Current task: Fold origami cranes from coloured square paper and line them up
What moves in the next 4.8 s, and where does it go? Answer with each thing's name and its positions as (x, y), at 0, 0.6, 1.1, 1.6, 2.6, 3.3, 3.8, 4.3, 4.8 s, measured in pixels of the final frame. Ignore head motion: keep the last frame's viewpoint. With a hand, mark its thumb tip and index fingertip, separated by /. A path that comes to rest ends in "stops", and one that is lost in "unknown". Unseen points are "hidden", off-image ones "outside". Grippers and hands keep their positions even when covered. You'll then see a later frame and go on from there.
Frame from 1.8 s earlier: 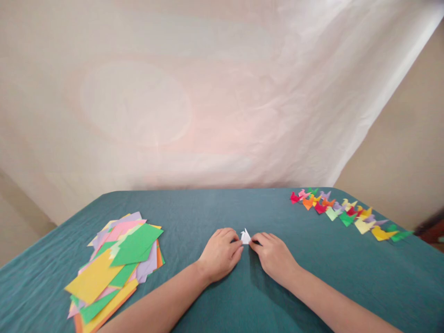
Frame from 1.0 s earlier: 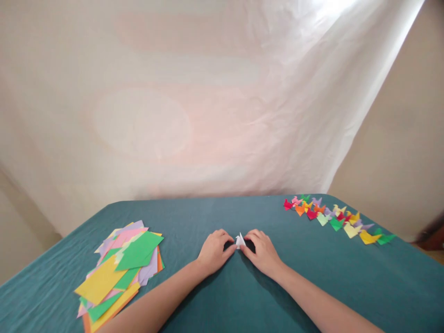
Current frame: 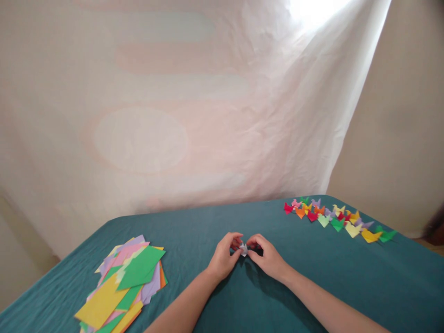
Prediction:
left hand: (240, 251)/(243, 237) (242, 255)/(245, 241) (242, 255)/(244, 241) (241, 259)/(246, 240) (241, 257)/(245, 240) (241, 257)/(245, 239) (245, 252)/(245, 253) (244, 254)/(244, 255) (248, 253)/(248, 255)
right hand: (250, 250)/(248, 248) (248, 254)/(246, 255) (247, 256)/(243, 252) (245, 265)/(242, 248) (247, 257)/(244, 251) (246, 258)/(242, 250) (249, 253)/(249, 255) (248, 253)/(249, 258) (248, 249)/(247, 253)

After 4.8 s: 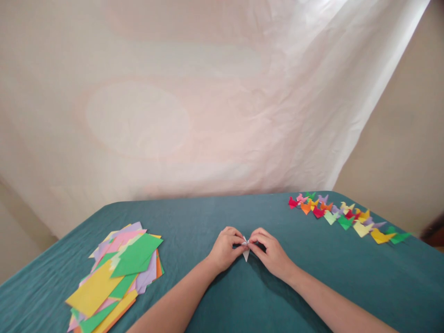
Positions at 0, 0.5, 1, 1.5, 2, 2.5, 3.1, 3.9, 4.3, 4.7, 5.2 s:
left hand: (250, 247)/(250, 249) (250, 246)/(249, 251) (249, 245)/(250, 248) (249, 245)/(248, 249) (249, 244)/(248, 248) (250, 244)/(249, 247) (250, 243)/(249, 246) (247, 240)/(248, 243) stops

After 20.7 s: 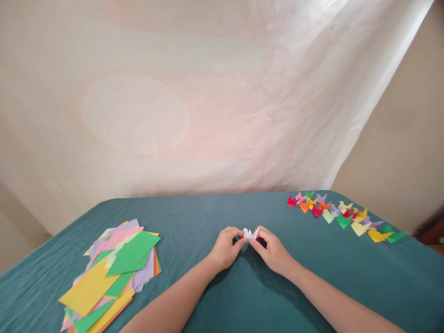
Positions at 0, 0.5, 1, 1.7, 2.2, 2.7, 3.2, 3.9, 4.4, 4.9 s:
left hand: (247, 239)/(246, 243) (244, 234)/(245, 235) (243, 233)/(243, 235) (246, 240)/(246, 241) (244, 243)/(246, 241) (249, 249)/(248, 239) (237, 241)/(245, 235) (239, 244)/(246, 241) (243, 244)/(247, 241) (245, 243)/(246, 241)
right hand: (251, 239)/(253, 245) (252, 237)/(256, 243) (252, 237)/(254, 241) (248, 243)/(248, 243) (248, 247)/(245, 237) (247, 261)/(244, 234) (254, 243)/(251, 235) (251, 248)/(248, 240) (250, 247)/(248, 238) (251, 244)/(249, 233)

